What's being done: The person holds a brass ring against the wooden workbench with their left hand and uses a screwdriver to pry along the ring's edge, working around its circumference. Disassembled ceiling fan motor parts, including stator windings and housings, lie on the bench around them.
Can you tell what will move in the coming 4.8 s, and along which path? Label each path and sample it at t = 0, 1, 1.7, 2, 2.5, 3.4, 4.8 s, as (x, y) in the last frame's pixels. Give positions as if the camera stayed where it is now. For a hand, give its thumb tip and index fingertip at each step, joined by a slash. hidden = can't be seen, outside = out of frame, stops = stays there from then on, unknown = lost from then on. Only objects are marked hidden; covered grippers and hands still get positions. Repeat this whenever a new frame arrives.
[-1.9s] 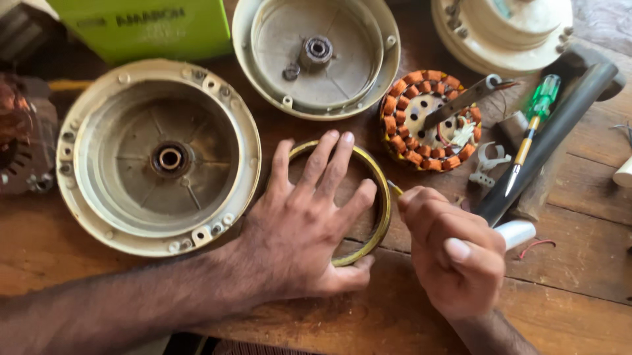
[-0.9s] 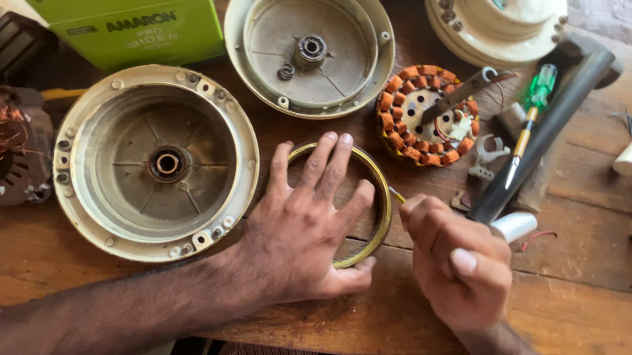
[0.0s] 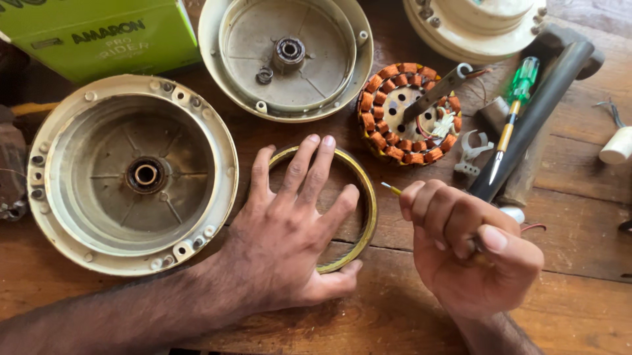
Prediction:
brass ring: (313, 209) (297, 225) (279, 223) (279, 224) (305, 216) (329, 219) (317, 215)
yellow screwdriver: (434, 219) (427, 236) (409, 226) (408, 224) (443, 238) (444, 256) (468, 216)
left hand: (354, 269)/(348, 188) (319, 311)/(355, 215) (306, 303)/(341, 208) (315, 296)/(339, 199) (331, 281)/(355, 196) (337, 286)/(353, 185) (349, 275)/(370, 189)
right hand: (498, 242)/(471, 257) (493, 225)/(458, 248) (465, 198)/(432, 235) (441, 188)/(400, 214) (419, 244)/(417, 219) (429, 245)/(439, 229) (450, 211)/(463, 196)

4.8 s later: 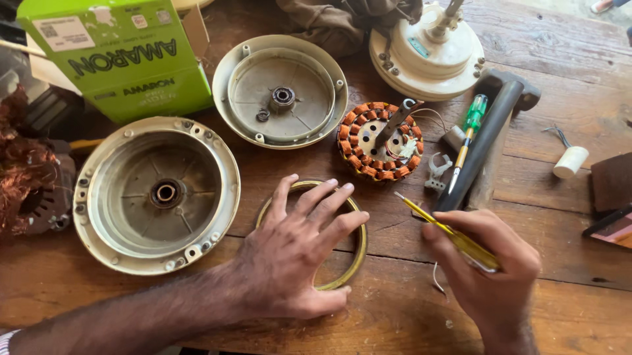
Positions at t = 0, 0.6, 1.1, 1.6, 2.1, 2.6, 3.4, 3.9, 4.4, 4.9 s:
yellow screwdriver: (449, 233) (414, 292) (407, 293) (403, 290) (408, 295) (400, 289) (398, 280) (392, 268) (395, 266) (395, 273)
left hand: (344, 294)/(358, 209) (362, 290)/(343, 196) (364, 294)/(346, 199) (361, 291)/(343, 197) (359, 293)/(344, 199) (357, 297)/(343, 201) (358, 294)/(344, 199) (352, 301)/(343, 203) (353, 302)/(345, 205) (349, 309)/(345, 209)
right hand: (434, 229)/(443, 215) (401, 277)/(409, 262) (396, 275)/(402, 264) (394, 273)/(396, 263) (400, 267)/(401, 257) (395, 269)/(397, 256) (392, 262)/(395, 251) (387, 256)/(391, 246) stops

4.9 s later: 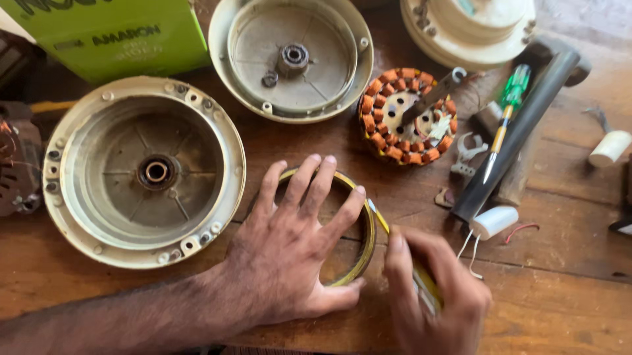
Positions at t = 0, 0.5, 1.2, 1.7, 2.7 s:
yellow screwdriver: (405, 258) (408, 269) (403, 271) (410, 290) (398, 268)
left hand: (354, 291)/(355, 189) (362, 291)/(344, 178) (360, 288)/(341, 180) (363, 295)/(345, 185) (363, 291)/(343, 185)
right hand: (397, 241)/(399, 233) (399, 239)/(404, 229) (394, 246)/(400, 237) (401, 256)/(407, 245) (390, 255)/(397, 244)

